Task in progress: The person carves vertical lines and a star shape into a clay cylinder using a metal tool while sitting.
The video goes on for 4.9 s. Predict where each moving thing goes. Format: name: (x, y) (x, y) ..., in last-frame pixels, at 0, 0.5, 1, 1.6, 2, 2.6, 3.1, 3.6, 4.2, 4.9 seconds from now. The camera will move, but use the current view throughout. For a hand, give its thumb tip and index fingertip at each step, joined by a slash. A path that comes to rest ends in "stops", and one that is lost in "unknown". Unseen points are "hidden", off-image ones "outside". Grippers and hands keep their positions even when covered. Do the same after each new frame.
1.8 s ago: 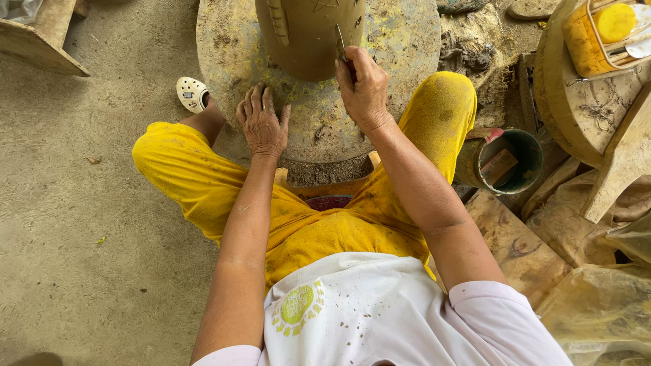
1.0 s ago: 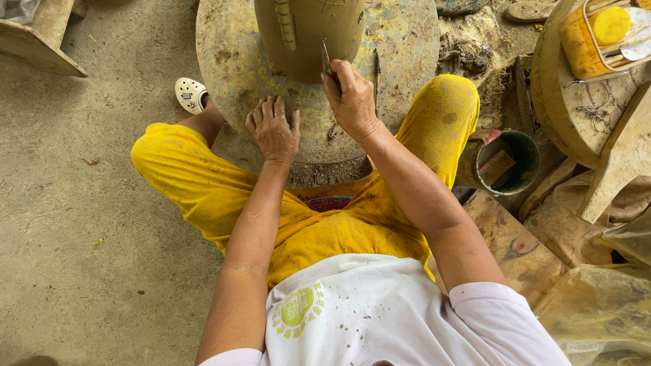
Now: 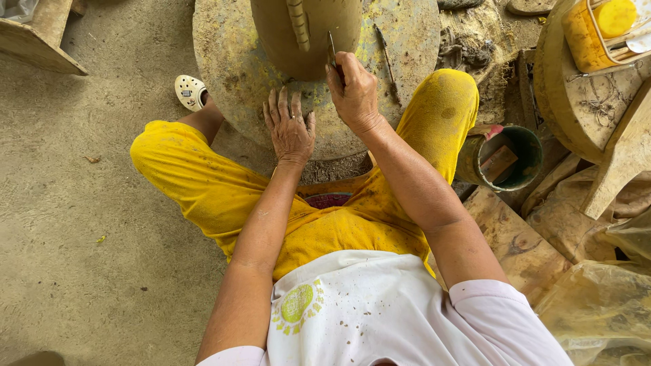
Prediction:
small metal carving knife: (333, 53) (333, 52) (334, 51) (330, 58) (330, 62) (326, 67) (342, 60) (342, 53) stops
right hand: (331, 67)/(337, 61) (330, 66)/(337, 61) (331, 63)/(338, 62) (329, 69)/(336, 72) (328, 71)/(335, 77) (325, 77)/(333, 80) (344, 65)/(345, 68) (345, 61)/(347, 54) stops

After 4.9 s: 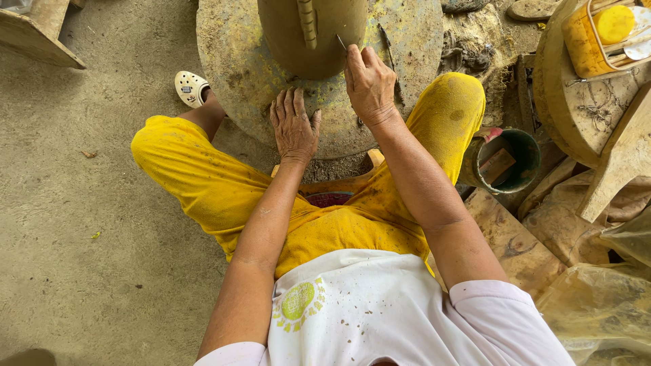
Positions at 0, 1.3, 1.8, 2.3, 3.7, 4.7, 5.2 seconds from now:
right hand: (348, 58)/(352, 49) (354, 67)/(357, 61) (355, 65)/(357, 64) (352, 58)/(354, 45) (344, 57)/(346, 41) (355, 53)/(357, 40) (363, 49)/(364, 39)

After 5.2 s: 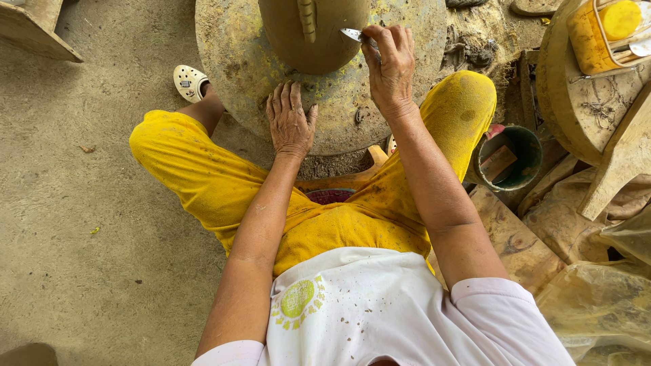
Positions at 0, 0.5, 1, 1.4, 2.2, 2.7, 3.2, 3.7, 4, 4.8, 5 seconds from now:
small metal carving knife: (357, 37) (364, 32) (390, 26) (360, 45) (354, 43) (356, 38) (356, 37) (354, 40) (353, 44) (344, 58) (345, 57)
left hand: (315, 104)/(296, 81) (316, 104)/(295, 82) (315, 105)/(296, 83) (320, 104)/(300, 82) (326, 106)/(305, 85) (328, 106)/(309, 86) (329, 107)/(313, 89) (336, 109)/(321, 91) (339, 110)/(323, 93) (324, 118)/(314, 91) (326, 120)/(316, 90)
right hand: (366, 42)/(367, 31) (371, 35)/(373, 27) (394, 36)/(388, 31) (358, 55)/(361, 47) (351, 57)/(361, 30) (352, 53)/(363, 25) (352, 49)/(362, 24) (352, 53)/(359, 29) (349, 56)/(357, 32) (343, 67)/(349, 44) (343, 71)/(349, 49)

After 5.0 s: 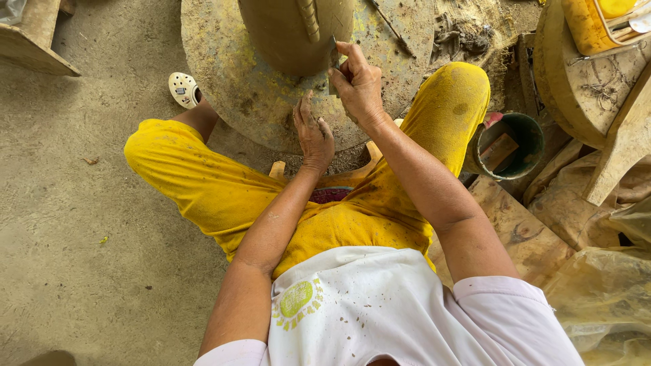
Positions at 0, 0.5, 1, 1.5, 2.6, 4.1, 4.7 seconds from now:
small metal carving knife: (334, 58) (354, 51) (331, 50) (328, 46) stops
left hand: (320, 121)/(308, 92) (316, 118)/(299, 91) (307, 115)/(287, 89) (304, 114)/(286, 89) stops
right hand: (333, 72)/(338, 49) (359, 53)/(358, 54) (332, 56)/(338, 51) (329, 52)/(335, 46) (325, 51)/(334, 46) (331, 54)/(331, 42) (334, 52)/(334, 43)

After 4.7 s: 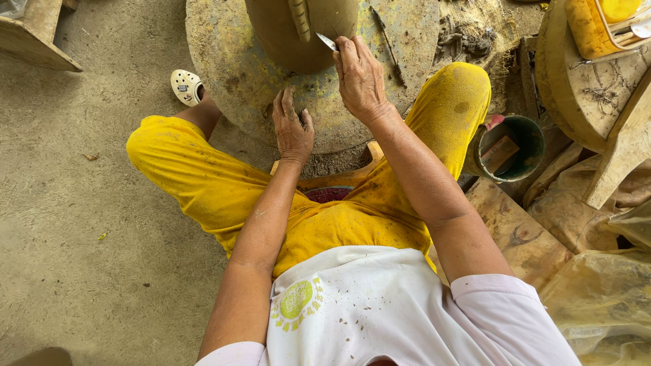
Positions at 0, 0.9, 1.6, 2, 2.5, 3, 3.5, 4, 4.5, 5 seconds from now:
small metal carving knife: (331, 45) (339, 45) (344, 45) (346, 48) (342, 48) (364, 40) (350, 44) (344, 48) stops
left hand: (304, 109)/(288, 87) (301, 109)/(288, 86) (299, 107)/(284, 85) (298, 108)/(284, 86) (300, 101)/(283, 83) (271, 100)/(248, 82) (274, 103)/(251, 88) (269, 99)/(249, 87) (270, 100)/(263, 94) (270, 104)/(259, 94)
right hand: (338, 51)/(339, 42) (346, 51)/(347, 44) (352, 51)/(351, 46) (353, 53)/(353, 51) (350, 54)/(351, 56) (369, 47)/(368, 40) (352, 50)/(353, 44) (345, 55)/(345, 51) stops

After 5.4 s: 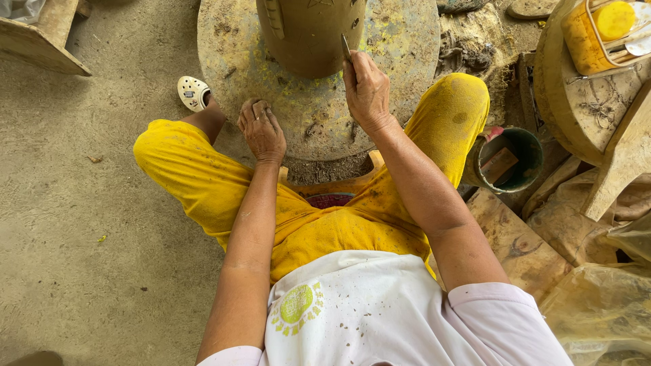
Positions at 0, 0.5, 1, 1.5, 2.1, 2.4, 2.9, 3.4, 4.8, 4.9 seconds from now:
small metal carving knife: (347, 51) (346, 55) (342, 58) (332, 70) (343, 62) (340, 61) (340, 58) stops
left hand: (268, 107)/(264, 101) (267, 105)/(262, 100) (269, 104)/(258, 95) (261, 101)/(253, 91) (261, 101)/(249, 86) (263, 102)/(250, 86) (265, 104)/(252, 89) stops
right hand: (348, 61)/(349, 60) (347, 64)/(350, 63) (344, 70)/(348, 72) (337, 80)/(341, 80) (345, 74)/(350, 76) (341, 73)/(346, 74) (340, 70)/(346, 72) stops

